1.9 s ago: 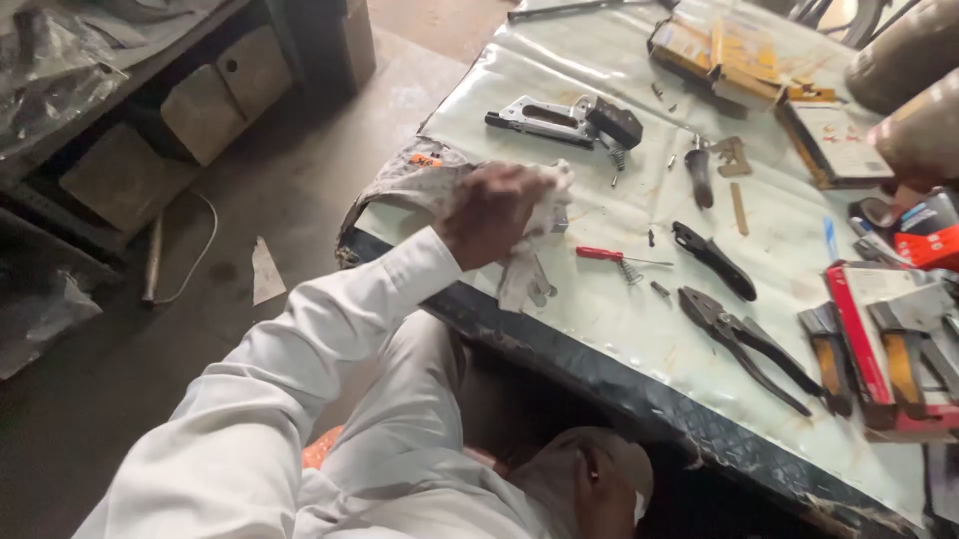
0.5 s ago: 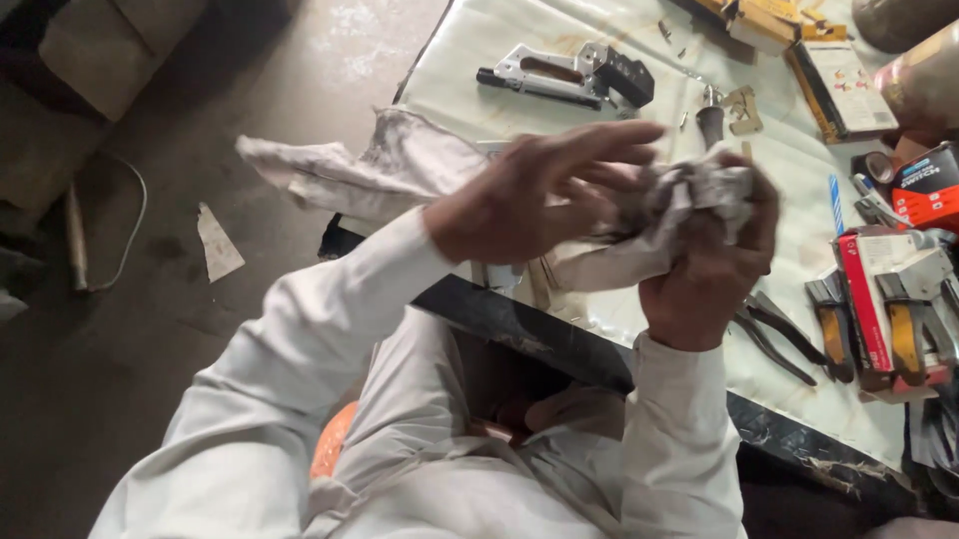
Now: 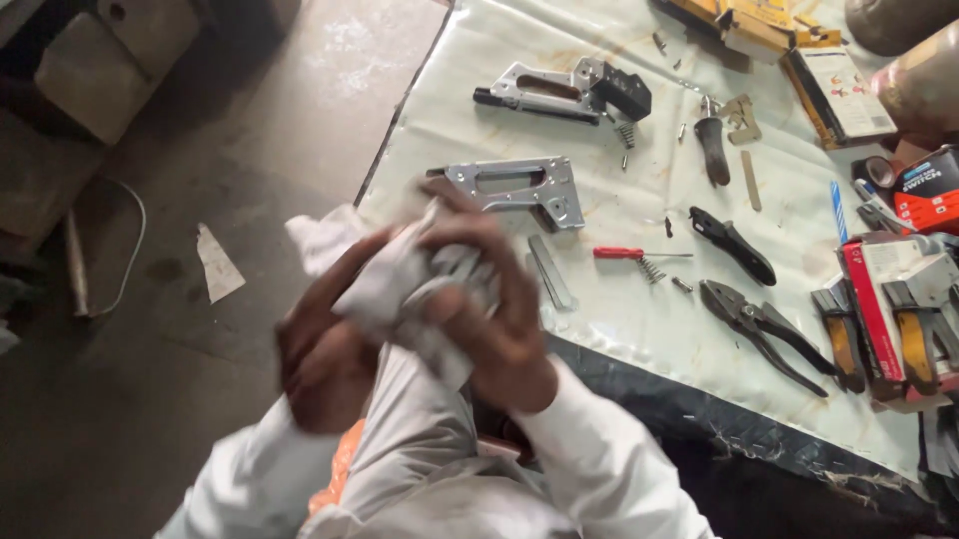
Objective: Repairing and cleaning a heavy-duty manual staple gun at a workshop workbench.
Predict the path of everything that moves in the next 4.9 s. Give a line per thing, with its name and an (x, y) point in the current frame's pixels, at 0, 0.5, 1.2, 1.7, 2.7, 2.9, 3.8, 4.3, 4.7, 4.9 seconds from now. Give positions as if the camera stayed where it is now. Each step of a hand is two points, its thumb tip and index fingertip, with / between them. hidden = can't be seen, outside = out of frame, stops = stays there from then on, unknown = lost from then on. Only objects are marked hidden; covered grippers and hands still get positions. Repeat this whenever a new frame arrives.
stained white rag: (415, 287) (190, 290) (703, 422) (861, 384) (840, 342) stops
silver staple gun frame: (524, 192) (524, 192) (524, 192) (524, 192) (536, 133) (536, 132) (533, 163) stops
silver metal cover plate: (500, 270) (500, 270) (500, 270) (500, 254) (480, 248) stops
flat metal spring strips: (550, 273) (550, 273) (550, 273) (550, 273) (550, 273) (550, 273) (538, 257) (560, 261) (585, 299) (596, 308)
left hand: (399, 313)/(390, 285) (164, 277)/(157, 254) (466, 276)/(437, 243) (488, 287)/(475, 225) (505, 110)/(532, 87) (502, 108)/(524, 90) (424, 204)/(431, 175) (468, 320)/(476, 295) (545, 323)/(548, 264) (549, 322)/(553, 268)
right hand: (439, 303)/(430, 245) (280, 402)/(245, 296) (678, 400)/(692, 365) (861, 351)/(917, 342) (706, 207)/(715, 198) (700, 218)/(702, 206) (565, 280)/(584, 272) (589, 278)/(605, 276) (613, 324)/(615, 306) (619, 330)/(621, 311)

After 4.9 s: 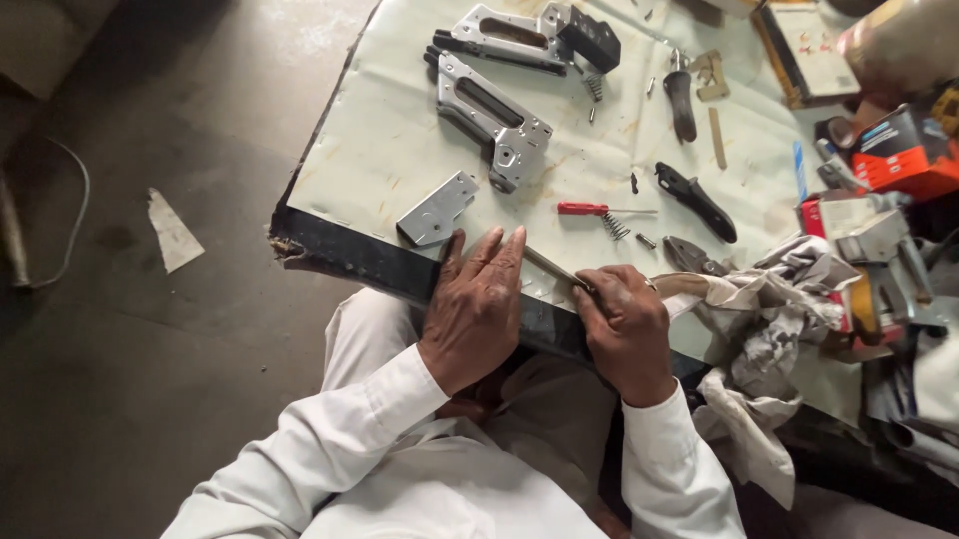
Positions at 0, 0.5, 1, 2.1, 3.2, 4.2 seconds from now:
flat metal spring strips: (557, 269) (558, 270) (552, 269) (578, 277) (582, 277) (579, 348)
left hand: (512, 284)/(515, 230) (520, 283)/(521, 230) (515, 279)/(536, 241) (533, 294)/(552, 277) (542, 266)/(553, 246) (585, 351)/(590, 347)
right hand: (580, 292)/(582, 273) (588, 296)/(596, 277) (576, 293)/(575, 265) (602, 303)/(603, 282) (611, 299)/(612, 287) (554, 408)/(622, 283)

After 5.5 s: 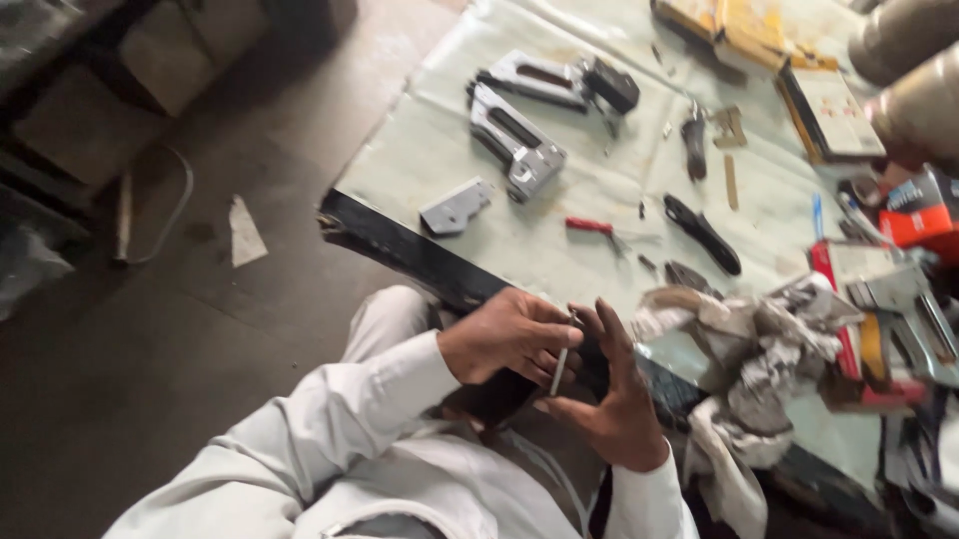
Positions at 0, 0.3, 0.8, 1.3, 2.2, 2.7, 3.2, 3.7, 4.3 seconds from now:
silver staple gun frame: (518, 145) (518, 145) (518, 145) (533, 139) (506, 173) (458, 169) (455, 228) (519, 127) (512, 132)
flat metal spring strips: (562, 359) (557, 319) (578, 296) (590, 278) (589, 280) (588, 286) (593, 283) (582, 275) (589, 272)
left hand: (575, 333)/(581, 340) (554, 285)/(562, 300) (524, 230)/(535, 224) (548, 201)/(526, 157) (508, 245)/(508, 148) (434, 174)/(471, 179) (452, 202)/(444, 216) (540, 119)/(511, 122) (539, 175)/(524, 134)
right hand: (539, 411)/(605, 300) (553, 351)/(569, 330) (587, 319)/(592, 313) (599, 300)/(603, 303) (600, 310)/(605, 309) (599, 314)/(608, 311) (605, 309)/(613, 309) (595, 308)/(601, 308) (600, 302)/(605, 304)

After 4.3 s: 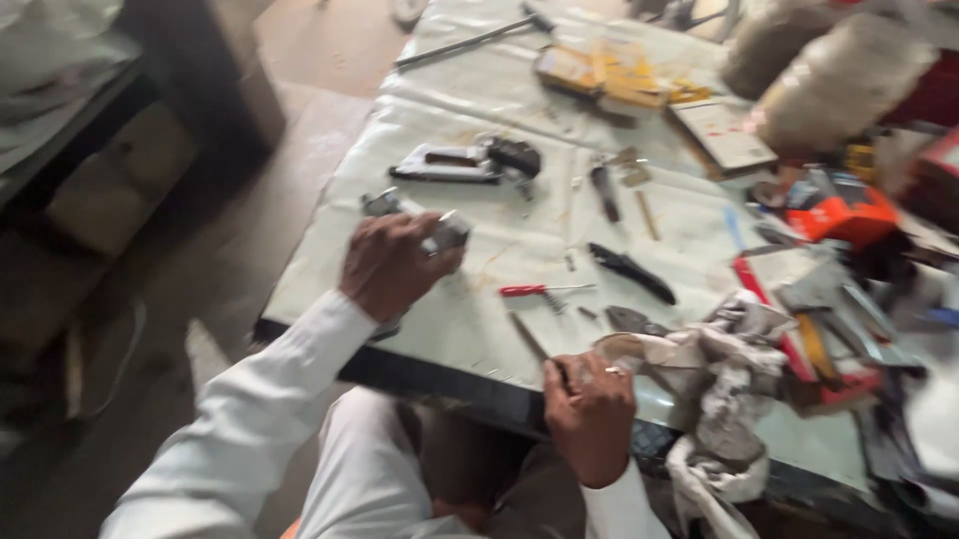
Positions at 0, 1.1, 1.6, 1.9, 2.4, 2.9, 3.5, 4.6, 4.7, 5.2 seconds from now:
silver staple gun frame: (424, 228) (460, 230) (438, 183) (459, 218) (456, 217) (453, 215) (448, 216) (442, 239) stops
flat metal spring strips: (532, 340) (530, 343) (542, 343) (530, 339) (530, 341) (526, 340) (532, 335) (505, 338) (503, 340) (489, 358)
left hand: (461, 259)/(440, 224) (475, 275)/(451, 236) (415, 184)/(438, 202) (466, 273)/(456, 235) (467, 278)/(451, 229) (463, 278)/(449, 229) (460, 271)/(447, 231) (450, 274)/(434, 243) (444, 274)/(429, 242) (475, 313)/(486, 296)
right hand: (549, 368)/(554, 368) (546, 369)/(551, 369) (557, 372)/(566, 366) (549, 367)/(557, 363) (549, 367)/(557, 364) (547, 366)/(555, 360) (550, 365)/(561, 358) (518, 363)/(522, 366) (516, 366)/(523, 368) (497, 380)/(503, 372)

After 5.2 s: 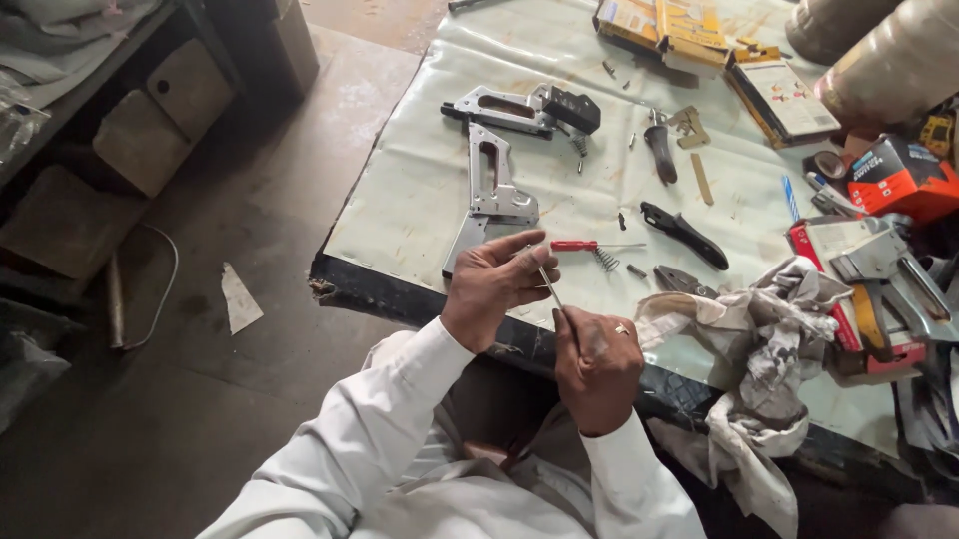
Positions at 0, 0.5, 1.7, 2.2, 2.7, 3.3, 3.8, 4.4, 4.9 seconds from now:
silver staple gun frame: (494, 180) (494, 180) (494, 180) (494, 180) (494, 180) (476, 130) (462, 177) (459, 191) (461, 187)
flat metal spring strips: (553, 295) (565, 296) (571, 298) (574, 299) (601, 289) (612, 285) (599, 277) (476, 238) (470, 235)
left hand: (539, 251)/(546, 236) (536, 250)/(550, 233) (543, 262)/(553, 248) (543, 264)/(554, 242) (507, 188)/(493, 173) (489, 128)/(468, 157) (490, 230)/(467, 192) (489, 249)/(458, 207) (478, 248)/(457, 206)
right hand: (559, 317)/(567, 310) (572, 322)/(581, 308) (582, 332)/(592, 314) (582, 333)/(598, 318) (614, 318)/(624, 315) (628, 316)/(637, 311) (638, 311)/(651, 301) (500, 274)/(497, 252) (476, 284)/(468, 250)

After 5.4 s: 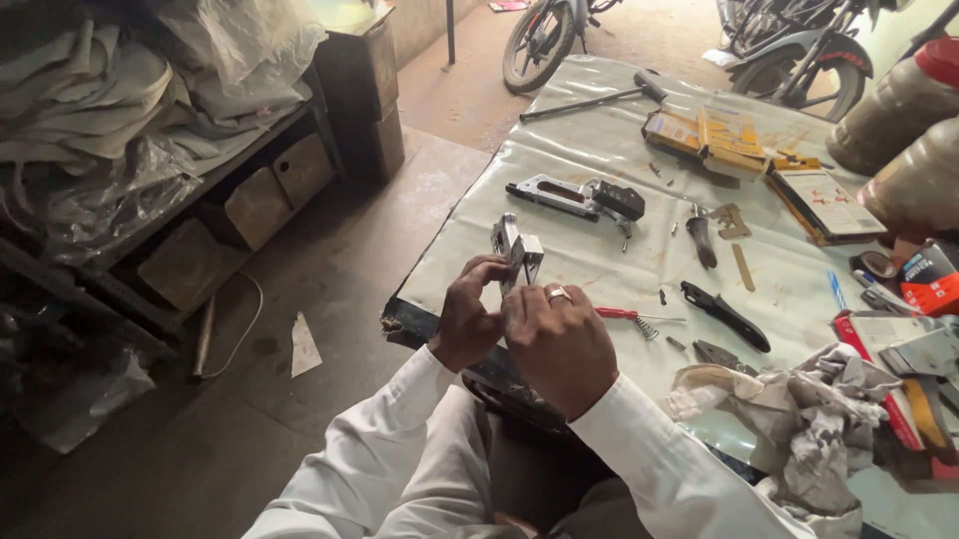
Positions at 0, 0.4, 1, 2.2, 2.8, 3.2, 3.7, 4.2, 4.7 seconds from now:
silver staple gun frame: (517, 255) (508, 249) (509, 251) (505, 252) (502, 247) (489, 246) (497, 243) (449, 248) (456, 259)
flat metal spring strips: (529, 275) (516, 265) (511, 262) (496, 259) (487, 256) (464, 283) (556, 322) (596, 347) (602, 345)
left hand: (520, 301)/(511, 270) (515, 300)/(505, 268) (522, 297)/(508, 270) (510, 300)/(509, 270) (509, 298)/(505, 264) (498, 288)/(499, 265) (507, 288)/(503, 265) (389, 246)/(440, 248) (416, 241)/(437, 268)
right hand: (516, 315)/(522, 309) (513, 309)/(510, 288) (520, 300)/(511, 273) (498, 289)/(491, 272) (488, 283)/(483, 270) (478, 310)/(473, 294) (574, 337)/(581, 334) (619, 366)/(629, 367) (624, 363)/(633, 363)

